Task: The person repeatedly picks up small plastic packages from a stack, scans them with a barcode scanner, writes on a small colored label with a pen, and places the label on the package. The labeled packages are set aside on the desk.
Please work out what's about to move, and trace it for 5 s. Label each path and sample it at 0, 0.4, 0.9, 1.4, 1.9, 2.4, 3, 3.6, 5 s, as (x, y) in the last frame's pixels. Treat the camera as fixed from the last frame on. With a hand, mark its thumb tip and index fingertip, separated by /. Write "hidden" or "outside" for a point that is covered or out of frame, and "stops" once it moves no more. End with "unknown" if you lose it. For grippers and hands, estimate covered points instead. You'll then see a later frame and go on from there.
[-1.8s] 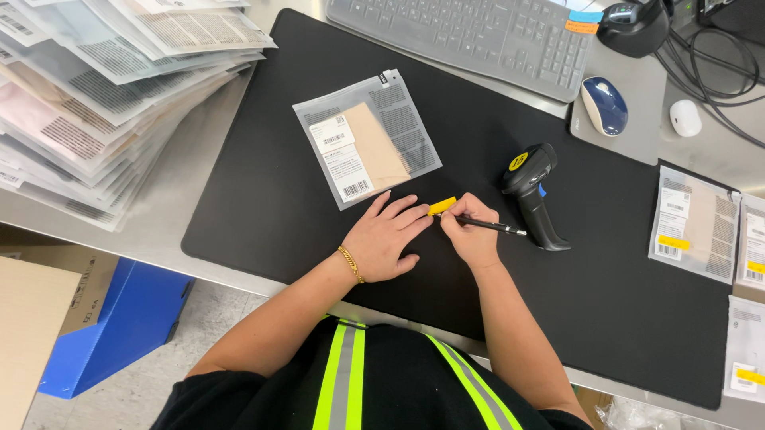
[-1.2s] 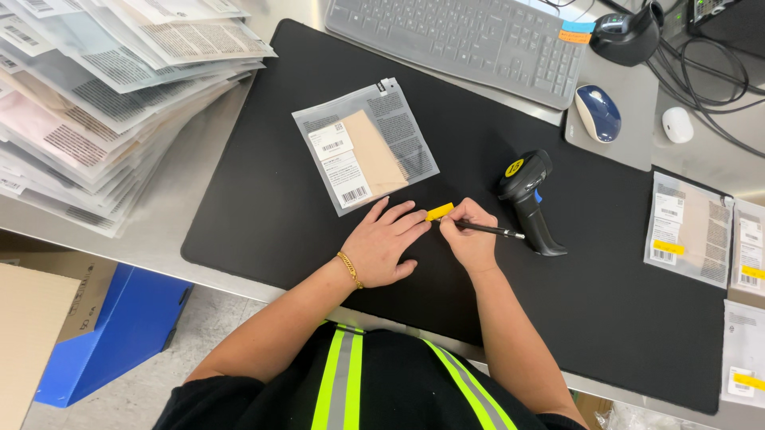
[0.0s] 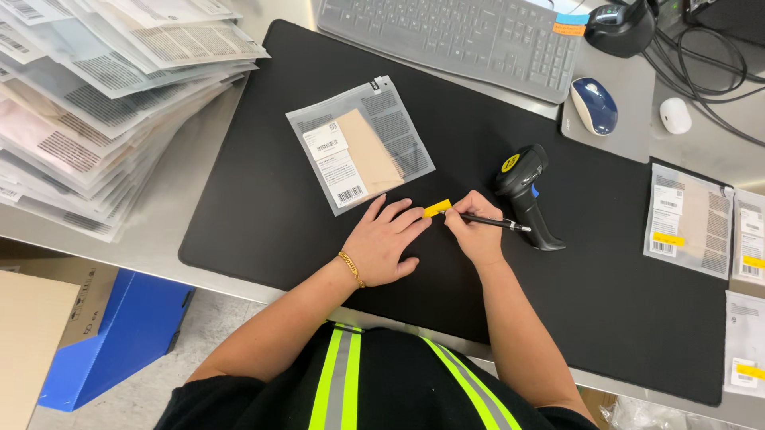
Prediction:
black pen: (493, 221) (493, 222) (495, 221) (497, 225) (476, 229) (482, 222) (398, 185) (485, 182) hidden
beige item package with long white label: (360, 145) (360, 145) (360, 145) (360, 145) (360, 145) (360, 145) (346, 146) (427, 121) hidden
yellow sticky label: (436, 208) (436, 208) (436, 208) (436, 208) (436, 209) (413, 200) (336, 188) (403, 185) hidden
left hand: (414, 262)/(427, 221) (415, 262)/(428, 222) (415, 263)/(428, 222) (415, 262)/(428, 221) (416, 255)/(430, 220) (411, 257)/(427, 214) (372, 235)/(338, 186) (361, 189)/(342, 169) (298, 159)/(278, 108)
right hand: (449, 209)/(455, 213) (450, 210)/(456, 214) (455, 208)/(462, 214) (468, 203)/(467, 202) (448, 206)/(457, 202) (431, 197)/(454, 186) (381, 157)/(393, 155) (447, 158)/(484, 148) (648, 195)/(677, 208)

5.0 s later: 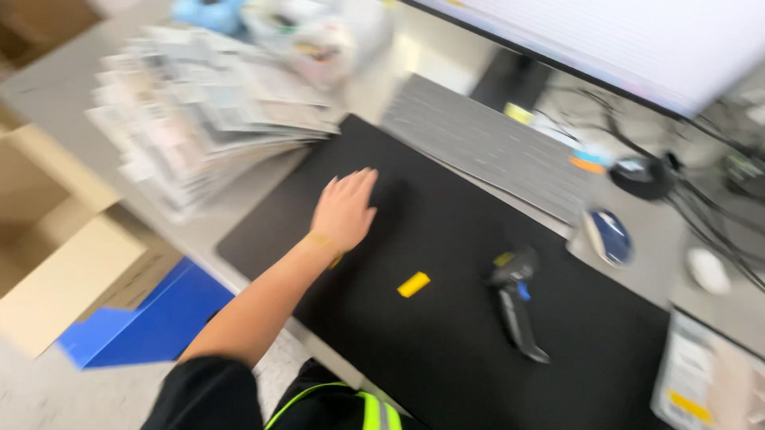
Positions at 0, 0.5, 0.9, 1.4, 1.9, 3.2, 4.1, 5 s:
black pen: hidden (552, 350) (519, 297) (432, 262) (507, 298) (473, 320) (587, 244) (509, 287)
black barcode scanner: (514, 299) (535, 295) (504, 257) (385, 225) (508, 274) (519, 274) (519, 274) (514, 260)
pink item package: (287, 98) (317, 85) (360, 178) (376, 182) stops
left hand: (367, 210)/(366, 173) (362, 112)/(347, 97) (328, 227)/(326, 202) (327, 252)/(333, 225) (412, 316)/(432, 283) (409, 313)/(429, 281) (453, 254)/(454, 221) (461, 260)/(462, 228)
right hand: (695, 342)/(728, 364) (535, 337)/(566, 339) (506, 292)/(530, 290) (407, 248)/(422, 242) (494, 289)/(524, 289) (461, 282)/(451, 282) (591, 213)/(585, 217) (497, 275)/(527, 274)

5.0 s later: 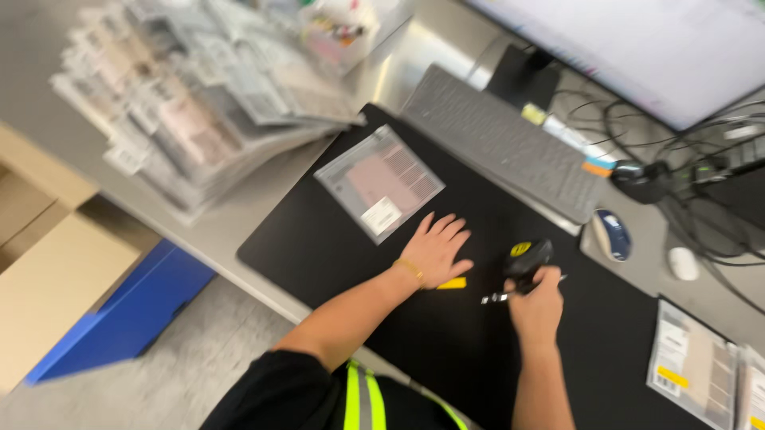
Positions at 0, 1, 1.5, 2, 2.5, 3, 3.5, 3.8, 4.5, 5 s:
black pen: (516, 291) (522, 274) (511, 313) (498, 290) (494, 286) (495, 288) (501, 294) stops
black barcode scanner: (526, 268) (528, 252) (543, 271) stops
left hand: (468, 267)/(464, 233) (454, 282)/(459, 259) (434, 316)/(449, 283) stops
right hand: (504, 280)/(534, 279) (506, 271)/(536, 267) (493, 281)/(470, 277) (459, 277)/(464, 284) (458, 273)/(464, 281) (461, 274)/(467, 282) (464, 281)/(465, 281) (465, 277)/(469, 283) stops

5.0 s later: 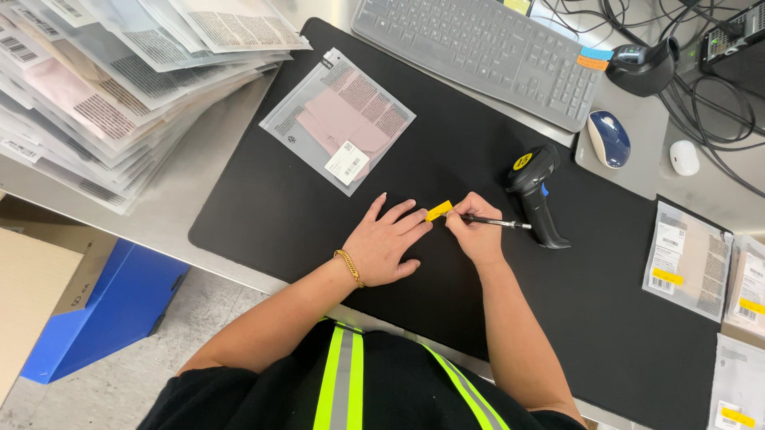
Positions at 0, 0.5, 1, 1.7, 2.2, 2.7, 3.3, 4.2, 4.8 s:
black pen: (493, 221) (495, 223) (485, 234) (496, 223) (380, 142) (405, 130) (400, 132) (393, 133) (400, 130)
yellow sticky label: (439, 210) (439, 210) (439, 211) (431, 211) (350, 149) stops
left hand: (416, 264)/(427, 225) (415, 266)/(426, 226) (415, 265)/(427, 226) (399, 228)/(425, 197) (374, 203)/(347, 164) stops
right hand: (450, 212)/(457, 217) (454, 210)/(460, 215) (468, 205)/(457, 199) (436, 202)/(466, 197) (358, 143)/(373, 129) (362, 122)/(356, 127) (358, 141)/(370, 144) stops

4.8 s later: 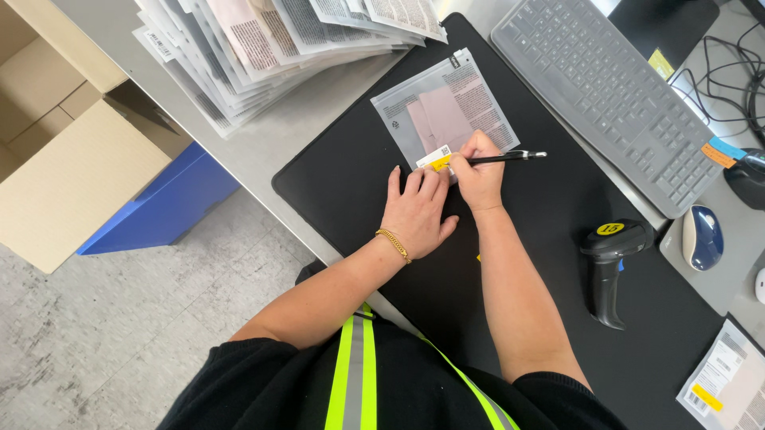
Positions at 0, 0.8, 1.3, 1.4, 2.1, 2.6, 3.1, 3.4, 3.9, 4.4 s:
black pen: (502, 158) (507, 135) (717, 344) (759, 411) (676, 368) (632, 345) (598, 282) (534, 271) (521, 264) (578, 281)
black barcode scanner: (610, 264) (610, 264) (610, 264) (610, 264) (610, 264) (610, 264) (619, 259) (510, 242) (531, 224) (592, 263)
pink item package: (445, 115) (442, 124) (689, 203) (760, 290) (654, 335) (671, 331) stops
beige item package with small white label: (403, 13) (403, 13) (403, 13) (403, 13) (403, 13) outside (497, 146) (508, 160) stops
yellow sticky label: (441, 161) (442, 163) (624, 245) (682, 304) (622, 346) (646, 339) stops
left hand: (455, 221)/(443, 169) (439, 246)/(430, 198) (426, 238)/(426, 199) (424, 237)/(424, 199) (433, 223)/(441, 180) (408, 20)/(407, 25) (491, 131)/(485, 126) (404, 152)/(405, 150) (464, 289)/(488, 263) (456, 298)/(483, 272)
right hand: (455, 154)/(466, 159) (492, 137)/(517, 127) (716, 287)/(739, 321) (745, 353)/(764, 385) (636, 317)/(650, 323) (625, 329)/(644, 350) (586, 270)/(618, 278) (511, 251)/(526, 255) (513, 243)/(537, 250) (563, 267)/(599, 279)

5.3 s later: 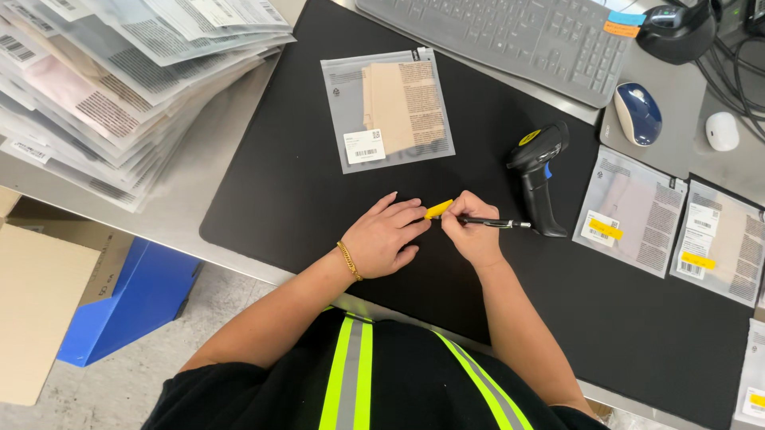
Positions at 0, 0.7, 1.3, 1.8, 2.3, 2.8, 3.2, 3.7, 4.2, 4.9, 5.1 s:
black pen: (491, 222) (492, 221) (494, 219) (497, 220) (496, 221) (507, 216) (501, 222) (502, 221) (488, 236) (487, 210) (411, 147)
yellow sticky label: (440, 209) (440, 209) (440, 209) (440, 209) (440, 209) (440, 209) (440, 209) (440, 209) (440, 210) (414, 183) (363, 146)
left hand: (413, 251)/(429, 224) (411, 247)/(428, 222) (411, 246)/(428, 221) (411, 248)/(428, 223) (419, 254)/(434, 216) (420, 257)/(435, 221) (418, 257)/(435, 220) (420, 256)/(437, 220) (419, 255)/(435, 221) (399, 233)/(431, 205) (386, 229)/(398, 196)
right hand: (447, 211)/(453, 217) (448, 207)/(454, 213) (453, 206)/(458, 212) (458, 206)/(462, 213) (456, 200)/(449, 198) (461, 206)/(466, 213) (454, 208)/(460, 214) (460, 204)/(465, 208) (463, 203)/(462, 202) (435, 179)/(461, 171) (388, 142)/(405, 131)

